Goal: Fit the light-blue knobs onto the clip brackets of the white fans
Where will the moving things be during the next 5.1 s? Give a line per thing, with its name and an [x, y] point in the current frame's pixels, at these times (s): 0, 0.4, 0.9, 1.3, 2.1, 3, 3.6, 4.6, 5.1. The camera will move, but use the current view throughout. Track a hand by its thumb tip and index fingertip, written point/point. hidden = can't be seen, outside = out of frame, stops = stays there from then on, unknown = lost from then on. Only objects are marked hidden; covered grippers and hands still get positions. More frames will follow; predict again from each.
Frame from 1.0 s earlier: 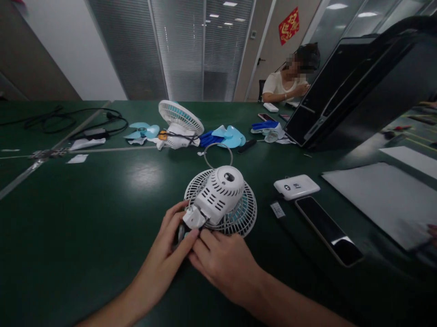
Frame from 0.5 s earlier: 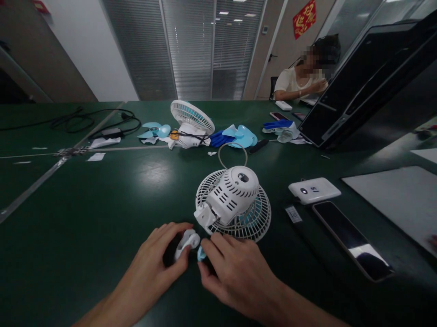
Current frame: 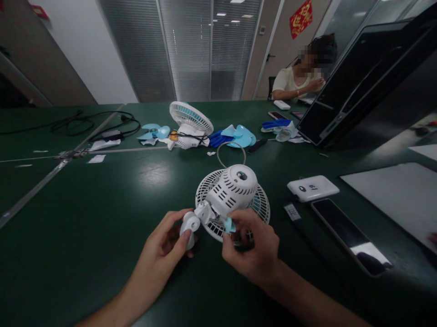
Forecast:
white clip bracket: [189, 228] [187, 226] [196, 217] [199, 220] [203, 225] [200, 224] [200, 226] [202, 228] [202, 229]
light-blue knob: [229, 225] [225, 228] [219, 224] [214, 228] [215, 226] [210, 222] [211, 225] [213, 228] [213, 228]
left hand: [193, 230]/[197, 215] [191, 231]/[197, 212] [198, 222]/[202, 211] [200, 224]/[204, 214] [202, 232]/[207, 219] [200, 232]/[205, 214] [203, 233]/[207, 216] [203, 237]/[208, 219] [204, 238]/[209, 219]
right hand: [228, 234]/[229, 220] [224, 236]/[224, 225] [221, 231]/[218, 219] [218, 234]/[216, 221] [223, 234]/[213, 230] [223, 237]/[211, 227] [224, 240]/[210, 232] [231, 235]/[220, 228] [220, 237]/[228, 239]

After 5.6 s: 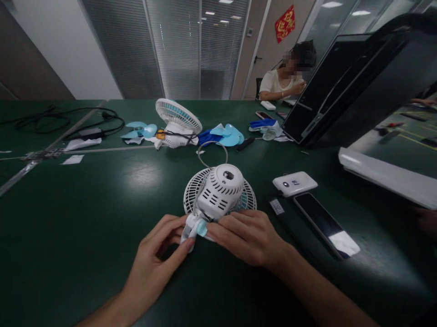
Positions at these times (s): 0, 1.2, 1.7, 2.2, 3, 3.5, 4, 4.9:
right hand: [214, 237]/[210, 230] [208, 234]/[209, 231] [211, 237]/[208, 231] [212, 238]/[202, 233] [216, 236]/[208, 234] [211, 234]/[208, 234] [206, 231]/[208, 233] [215, 233]/[203, 230]

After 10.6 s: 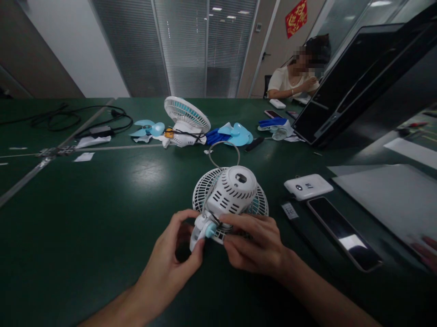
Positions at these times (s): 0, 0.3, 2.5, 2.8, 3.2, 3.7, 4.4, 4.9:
white fan head with grille: hidden hidden hidden hidden hidden [130, 171] [238, 203] [238, 203]
white clip bracket: hidden hidden hidden [60, 210] [60, 210] [112, 222] [191, 268] [192, 244]
light-blue knob: hidden hidden hidden hidden [68, 206] [125, 211] [209, 264] [239, 250]
left hand: [202, 238]/[205, 217] [208, 239]/[221, 224] unknown

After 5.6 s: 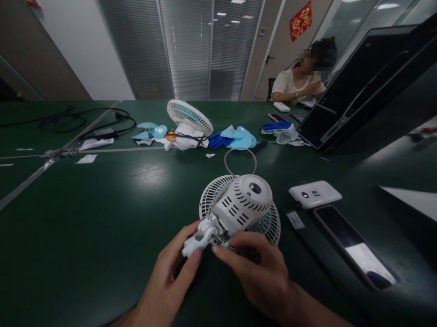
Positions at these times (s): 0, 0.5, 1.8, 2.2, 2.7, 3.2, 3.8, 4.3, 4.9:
white clip bracket: [199, 239] [207, 246] [212, 252] [212, 251] [216, 255] [216, 254] stops
light-blue knob: [224, 244] [222, 237] [222, 247] [225, 244] [225, 247] [225, 251] [225, 252] [222, 257] [223, 252]
left hand: [200, 248]/[205, 226] [205, 262]/[208, 225] [210, 266]/[216, 235] [211, 267]/[216, 236] [213, 275]/[216, 241] [212, 272]/[215, 239] stops
right hand: [238, 255]/[218, 252] [243, 257]/[222, 249] [239, 258]/[231, 247] [246, 267]/[227, 256] [237, 252]/[232, 243] [237, 252]/[236, 250] [241, 251]/[235, 247] [251, 262]/[231, 251] [240, 254]/[231, 252]

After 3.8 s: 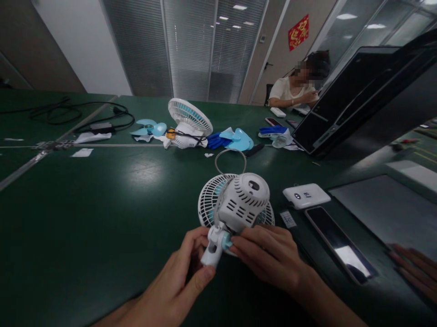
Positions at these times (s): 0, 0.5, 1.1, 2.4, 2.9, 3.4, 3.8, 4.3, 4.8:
right hand: [238, 246]/[233, 242] [248, 254]/[229, 245] [238, 248]/[229, 246] [246, 252]/[231, 246] [248, 254]/[234, 249] [240, 249]/[239, 243] [235, 243]/[237, 254] [236, 247]/[235, 246] [244, 251]/[235, 244]

